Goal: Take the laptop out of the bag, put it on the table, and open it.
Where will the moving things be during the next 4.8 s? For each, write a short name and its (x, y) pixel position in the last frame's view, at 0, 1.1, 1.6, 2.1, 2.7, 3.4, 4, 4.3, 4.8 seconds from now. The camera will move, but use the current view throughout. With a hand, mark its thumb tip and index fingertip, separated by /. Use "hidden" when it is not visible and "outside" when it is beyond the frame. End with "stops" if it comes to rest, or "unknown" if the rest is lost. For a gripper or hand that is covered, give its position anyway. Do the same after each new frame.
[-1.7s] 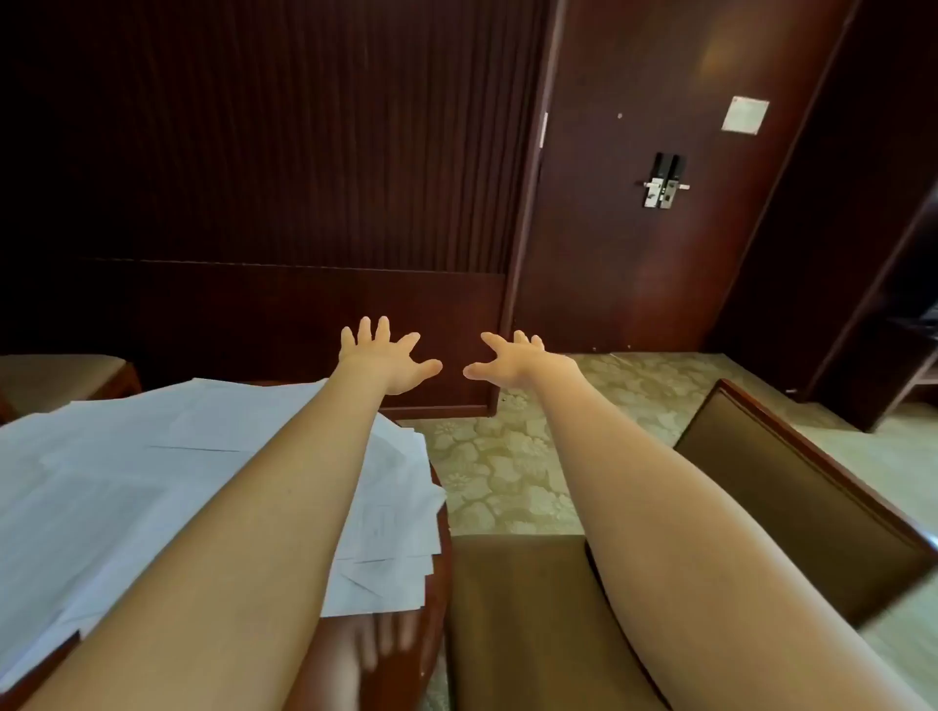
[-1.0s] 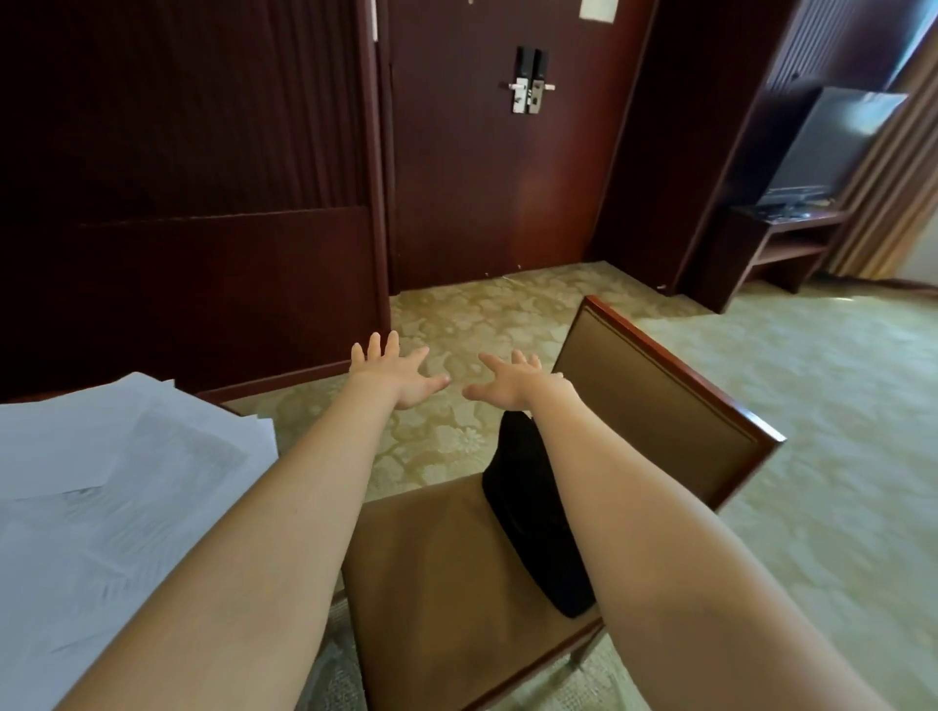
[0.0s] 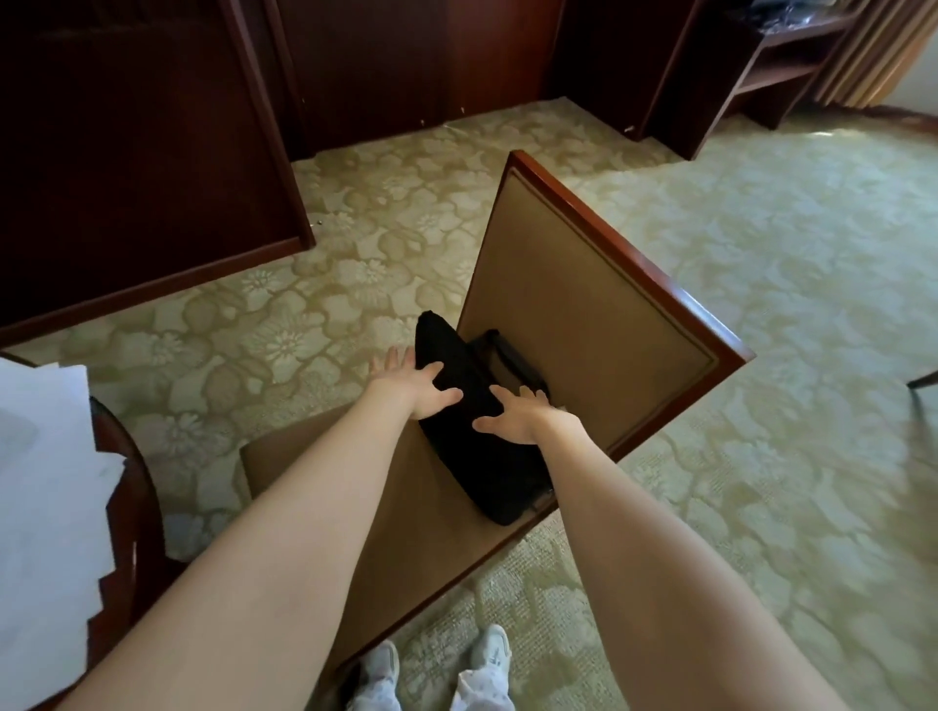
black laptop bag: (478, 418) (466, 414) (466, 408) (468, 412) (480, 431) (487, 448) (486, 456) (484, 446) (478, 430)
left hand: (460, 389)/(436, 357) (518, 476)/(522, 436) (552, 463)/(552, 443) (511, 433)/(513, 429) (474, 382)/(470, 380) (423, 320)/(422, 317) (424, 325)/(419, 321) (436, 335)/(427, 311) (444, 368)/(439, 379)
right hand: (475, 421)/(495, 383) (550, 487)/(553, 497) (548, 454)/(556, 463) (530, 444)/(519, 438) (475, 380)/(474, 383) (420, 297)/(417, 303) (436, 311)/(426, 300) (460, 345)/(448, 334) (476, 404)/(475, 363)

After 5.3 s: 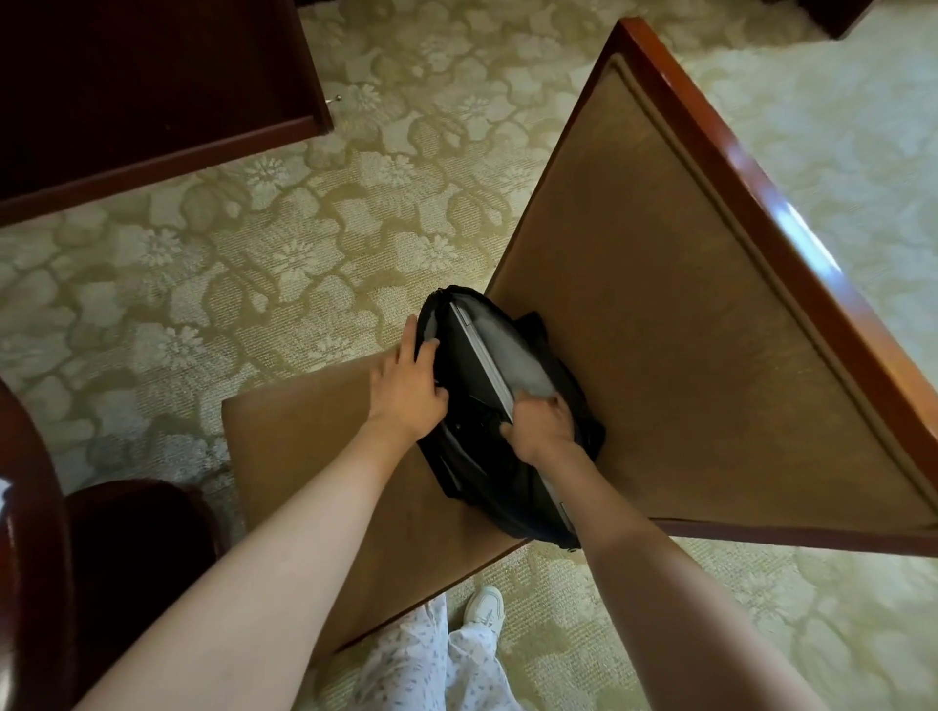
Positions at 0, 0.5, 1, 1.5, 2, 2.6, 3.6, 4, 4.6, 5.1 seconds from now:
black laptop bag: (495, 418) (494, 416) (496, 410) (500, 414) (498, 422) (501, 429) (519, 520) stops
silver HP laptop: (498, 393) (488, 379) (481, 361) (490, 372) (516, 400) (511, 392) (632, 429) (719, 485) outside hidden
left hand: (438, 384)/(436, 334) (435, 281)/(451, 299) (450, 287)/(441, 285) (453, 280)/(456, 286) (453, 311)/(461, 293) (484, 328)/(472, 343) (554, 354)/(488, 343) (566, 355)/(441, 297) (8, 565)/outside outside
right hand: (503, 418)/(521, 400) (492, 386)/(510, 393) (492, 372)/(509, 363) (494, 389)/(505, 376) (502, 389)/(513, 376) (490, 368)/(509, 372) (589, 300)/(659, 326) (671, 217)/(715, 240) (40, 476)/outside outside

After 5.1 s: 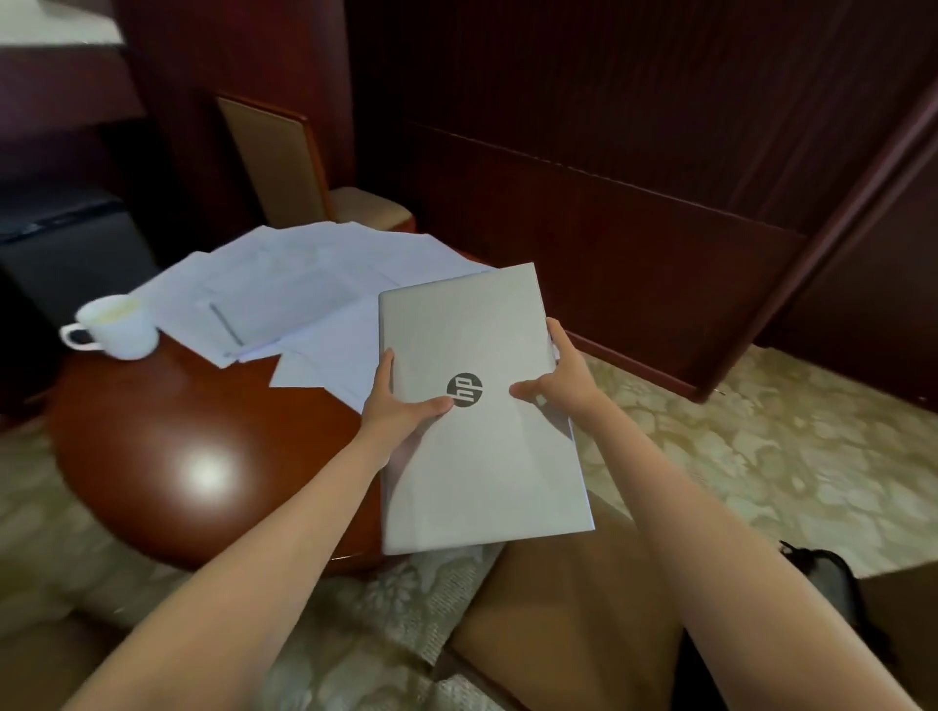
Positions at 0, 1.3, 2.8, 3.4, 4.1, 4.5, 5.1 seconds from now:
silver HP laptop: (476, 408) (231, 441) (261, 435) (256, 438) (262, 440) (278, 432) (257, 429)
left hand: (454, 400)/(392, 348) (211, 472)/(122, 461) (240, 409)/(186, 383) (279, 374)/(270, 348) (307, 368)/(308, 364) (293, 370)/(295, 355) (205, 363)/(198, 376)
right hand: (512, 393)/(531, 326) (246, 410)/(243, 365) (283, 378)/(273, 356) (311, 370)/(327, 355) (301, 373)/(322, 375) (304, 397)/(326, 377) (319, 434)/(350, 439)

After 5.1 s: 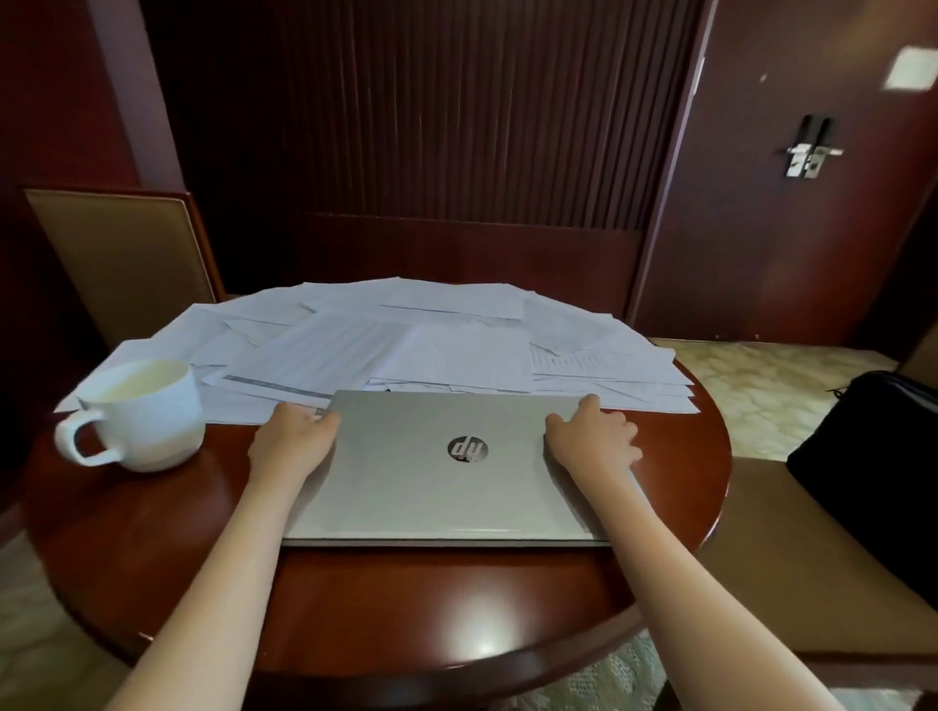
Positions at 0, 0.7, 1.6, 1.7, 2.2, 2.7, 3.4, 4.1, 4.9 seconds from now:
silver HP laptop: (462, 462) (439, 450) (435, 451) (436, 452) (428, 451) (444, 446) (449, 447) (448, 428) (435, 383)
left hand: (334, 410)/(324, 438) (294, 421)/(288, 447) (257, 444)/(234, 427) (238, 448)/(224, 429) (206, 430)/(236, 418) (332, 443)/(303, 418) (337, 437)/(316, 424) (338, 438)/(313, 409) (338, 431)/(316, 402)
right hand: (561, 417)/(587, 412) (529, 408)/(544, 398) (407, 528)/(387, 472) (408, 527)/(385, 477) (434, 437)/(390, 433) (430, 438)/(395, 397) (356, 498)/(381, 407) (371, 465)/(375, 390) (345, 305)/(363, 226)

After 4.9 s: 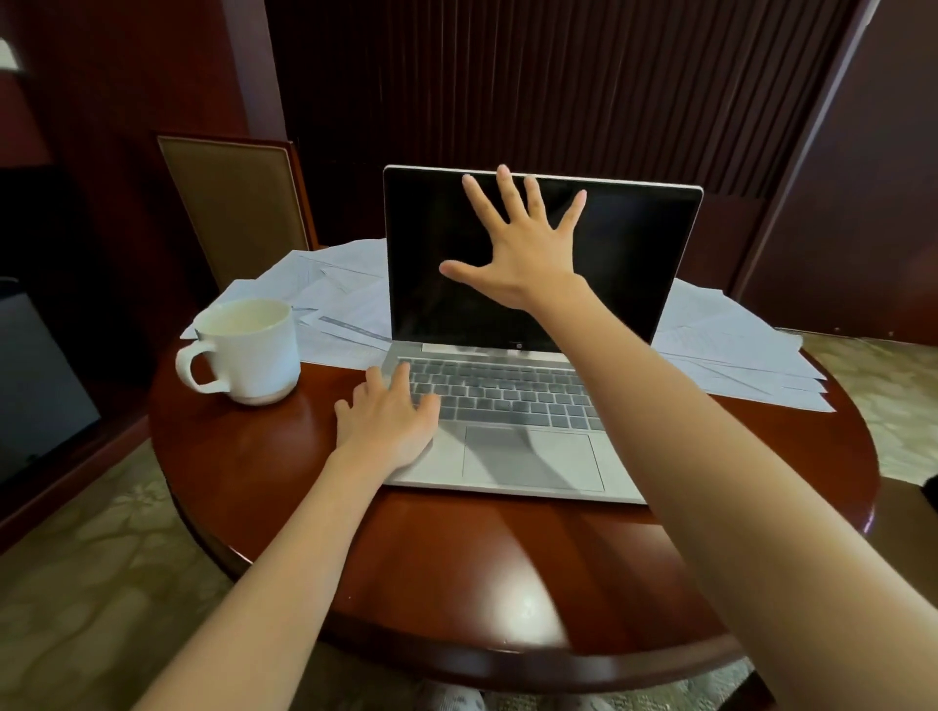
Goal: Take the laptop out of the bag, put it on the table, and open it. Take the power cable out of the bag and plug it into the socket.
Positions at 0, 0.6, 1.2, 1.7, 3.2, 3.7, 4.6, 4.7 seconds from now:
left hand: (424, 387)/(404, 355) (424, 381)/(409, 350) (425, 382)/(414, 353) (427, 382)/(415, 352) (475, 375)/(451, 347) (586, 341)/(551, 316) outside outside
right hand: (442, 256)/(467, 170) (444, 267)/(466, 181) (452, 275)/(469, 188) (450, 270)/(469, 186) (596, 387)/(617, 352) (650, 352)/(669, 330) outside outside

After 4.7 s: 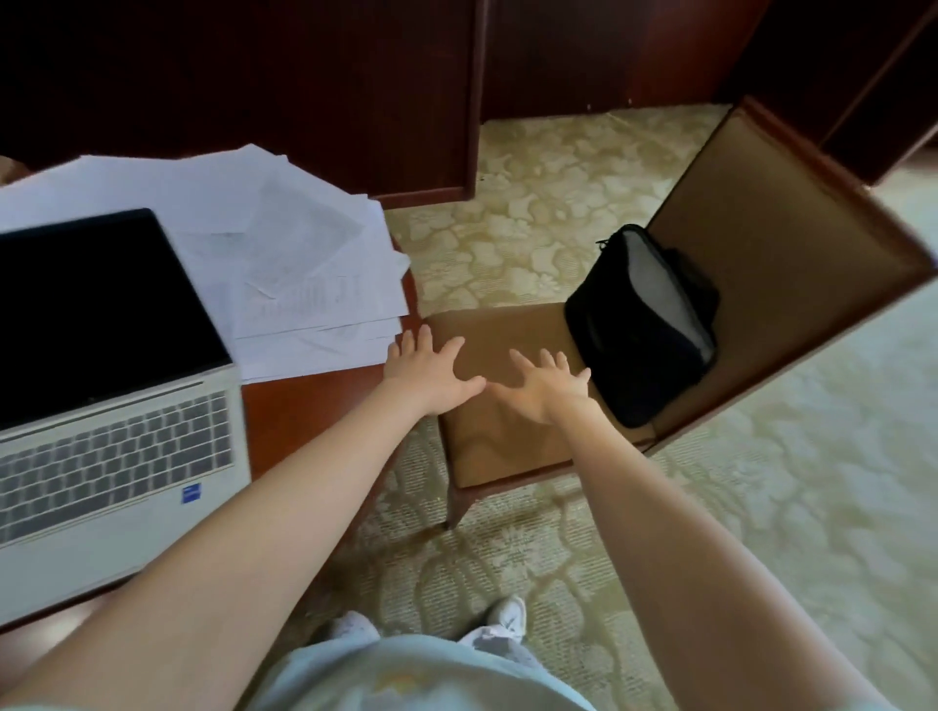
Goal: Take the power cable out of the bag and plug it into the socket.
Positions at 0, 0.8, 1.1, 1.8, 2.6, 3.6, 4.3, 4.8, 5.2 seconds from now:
black laptop bag: (640, 323) (640, 323) (640, 323) (629, 318) (639, 306) (668, 293) stops
black power cable: hidden (645, 314) (645, 314) (645, 314) (627, 301) (679, 261) (658, 248) (677, 252) (680, 258)
left hand: (485, 375)/(460, 331) (591, 351)/(563, 320) (601, 314)/(582, 286) (630, 331)/(635, 302) (632, 337)/(631, 304) (669, 284)/(658, 274) (645, 244)/(646, 260) (678, 226)/(690, 230) (656, 274)/(642, 266)
right hand: (486, 382)/(513, 347) (642, 351)/(648, 325) (667, 322)/(656, 298) (649, 337)/(643, 303) (631, 302)/(623, 314) (690, 230)/(692, 241) (681, 255)/(679, 251) (655, 273)/(660, 253) (694, 249)/(695, 259)

